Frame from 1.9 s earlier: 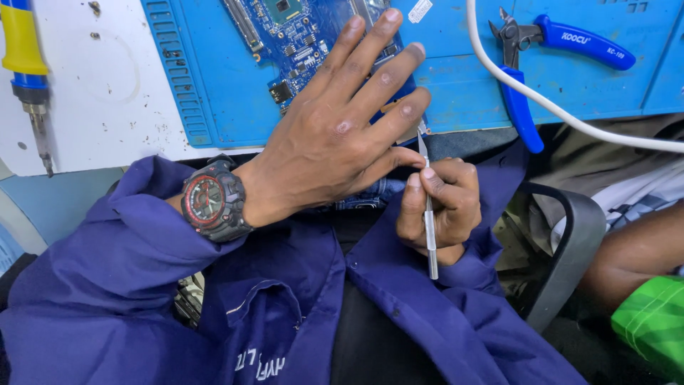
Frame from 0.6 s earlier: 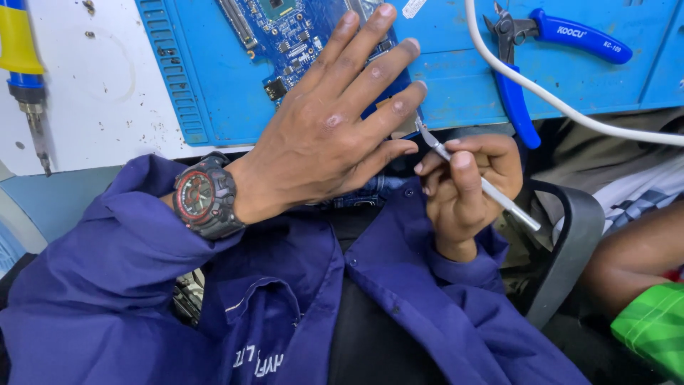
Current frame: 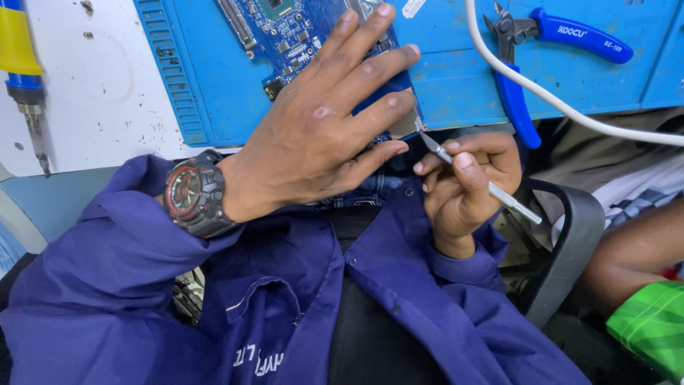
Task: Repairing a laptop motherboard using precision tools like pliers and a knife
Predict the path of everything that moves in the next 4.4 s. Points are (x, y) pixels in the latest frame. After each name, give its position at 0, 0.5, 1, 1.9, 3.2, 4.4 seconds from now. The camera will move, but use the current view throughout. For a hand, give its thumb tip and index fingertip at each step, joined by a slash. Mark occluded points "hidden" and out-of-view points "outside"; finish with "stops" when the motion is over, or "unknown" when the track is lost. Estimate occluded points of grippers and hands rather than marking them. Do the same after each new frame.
silver precision knife: (480, 179) (475, 181) (478, 190) (456, 193) (458, 185) (448, 192)
left hand: (415, 140)/(406, 101) (414, 139)/(407, 101) (415, 139)/(407, 103) (412, 144)/(405, 102) (411, 150)/(404, 105) (408, 151)/(416, 131)
right hand: (463, 155)/(462, 152) (459, 160)/(457, 155) (463, 164)/(467, 156) (451, 183)/(451, 168) (445, 164)/(446, 153) (441, 171)/(439, 158)

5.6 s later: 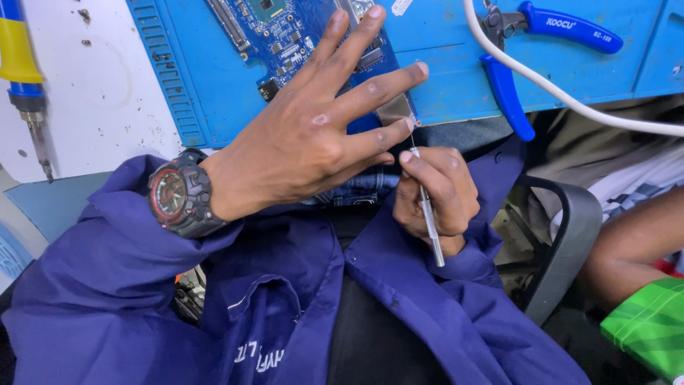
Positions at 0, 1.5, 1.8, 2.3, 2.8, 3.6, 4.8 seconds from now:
silver precision knife: (426, 201) (465, 171) (460, 183) (443, 197) (449, 194) (461, 184) (465, 171)
left hand: (406, 150)/(407, 121) (403, 148)/(408, 122) (402, 143)/(411, 116) (404, 146)/(411, 120) (396, 146)/(425, 100) (380, 145)/(403, 104) (401, 127)/(415, 109)
right hand: (416, 164)/(405, 158) (449, 153)/(434, 137) (431, 157)/(425, 146) (419, 169)/(414, 155) (424, 171)/(420, 152) (442, 161)/(441, 153) (443, 157)/(437, 145)

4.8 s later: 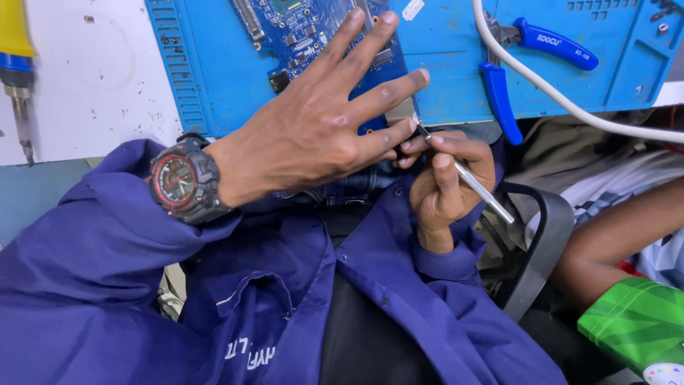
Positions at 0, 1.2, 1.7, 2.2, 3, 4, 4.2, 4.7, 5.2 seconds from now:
silver precision knife: (463, 171) (469, 169) (466, 164) (463, 169) (449, 185) (488, 192) (479, 202) (495, 187) (485, 185)
blue laptop motherboard: (315, 19) (315, 19) (315, 19) (315, 19) (315, 19) (315, 19) (315, 19) (315, 19) outside
small white scrap of tape: hidden hidden (416, 121) (416, 121) (416, 121) (443, 129) (427, 152) (436, 145) hidden
left hand: (409, 126)/(422, 110) (403, 139)/(419, 117) (400, 127)/(409, 126) (401, 125)/(403, 124) (400, 134)/(403, 118) (424, 160)/(431, 121) (435, 173)/(440, 131) (436, 144)/(431, 147) (383, 60)/(382, 56)
right hand: (443, 157)/(437, 146) (451, 150)/(440, 145) (451, 150)/(442, 142) (443, 158)/(438, 147) (425, 163)/(427, 153) (464, 167)/(463, 151) (445, 187)/(435, 175) (457, 180)/(445, 171) (451, 175)/(455, 162)

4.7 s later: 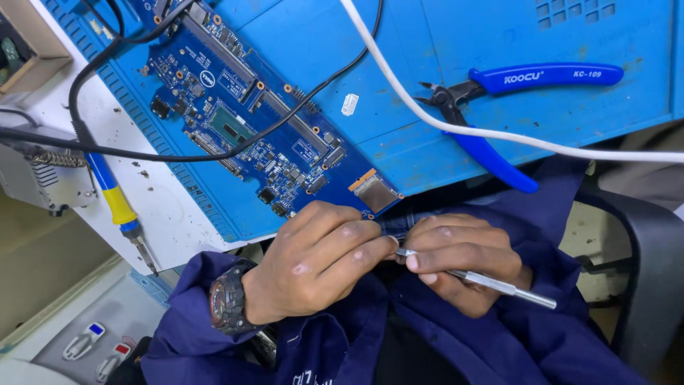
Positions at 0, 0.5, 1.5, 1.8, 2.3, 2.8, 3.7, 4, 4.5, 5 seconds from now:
silver precision knife: (473, 277) (471, 267) (427, 242) (434, 232) (435, 229) (433, 228) (436, 236) (444, 231) (454, 223) (454, 223)
blue laptop motherboard: (256, 128) (253, 128) (274, 150) stops
small white scrap of tape: (393, 241) hidden hidden hidden (305, 166) stops
left hand: (382, 250)/(390, 243) (303, 192)/(300, 190) (305, 289)/(312, 264) (276, 241)/(283, 207) (287, 239)/(285, 199) (288, 232)/(291, 198) (294, 225)/(301, 198) (302, 223)/(305, 199) (297, 220)/(300, 202) (295, 223)/(301, 203)
right hand: (425, 274)/(411, 264) (434, 254)/(434, 242) (396, 232)/(406, 217) (406, 225)/(413, 211) (408, 225)/(413, 203) (406, 226)/(413, 205) (412, 235)/(411, 210) (418, 226)/(417, 210) (430, 218)/(427, 205) (428, 218)/(429, 204)

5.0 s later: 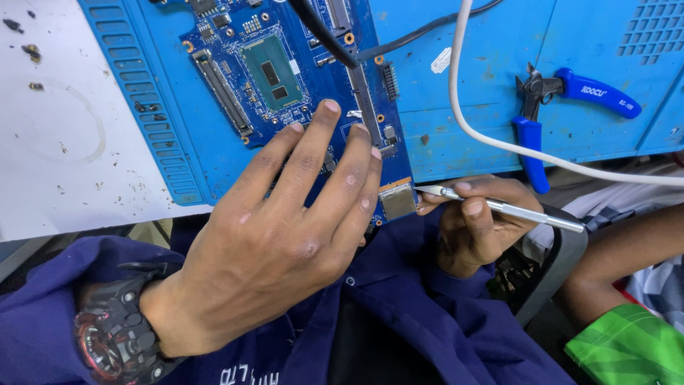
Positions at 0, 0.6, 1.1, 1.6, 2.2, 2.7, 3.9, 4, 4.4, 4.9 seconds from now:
left hand: (370, 183)/(372, 158) (370, 183)/(370, 156) (368, 181)/(368, 157) (369, 185)/(369, 157) (375, 186)/(367, 156) (369, 182)/(366, 159) (372, 181)/(368, 156) (374, 186)/(369, 158) (414, 228)/(401, 192) (418, 233)/(416, 199)
right hand: (470, 199)/(464, 185) (471, 200)/(461, 186) (469, 201)/(456, 186) (471, 203)/(459, 189) (472, 198)/(458, 186) (469, 197)/(457, 185) (477, 203)/(464, 190) (474, 200)/(464, 187) (465, 202)/(454, 188) (463, 201)/(445, 187)

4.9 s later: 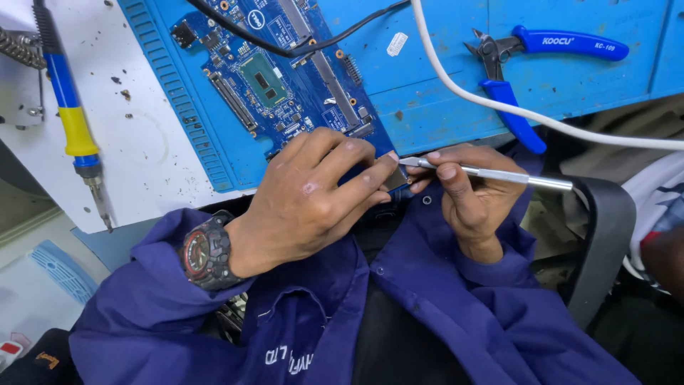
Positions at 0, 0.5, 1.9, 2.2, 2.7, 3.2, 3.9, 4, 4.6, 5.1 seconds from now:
silver precision knife: (485, 173) (483, 174) (479, 179) (479, 176) (476, 177) (486, 176) (471, 173) (471, 175) (466, 174) (463, 174)
left hand: (392, 190)/(388, 161) (388, 189)/(389, 160) (380, 193)/(385, 168) (382, 193)/(384, 168) (379, 194)/(379, 168) (373, 197)/(375, 164) (375, 194)/(379, 166) (374, 192)/(378, 167) (375, 213)/(372, 168) (371, 216)/(358, 192)
right hand: (444, 164)/(431, 155) (445, 165)/(432, 156) (436, 168)/(426, 160) (436, 165)/(426, 156) (436, 166)/(428, 159) (479, 166)/(455, 166) (453, 164)/(435, 162) (453, 167)/(433, 162) (456, 160)/(435, 165) (452, 162)/(431, 162)

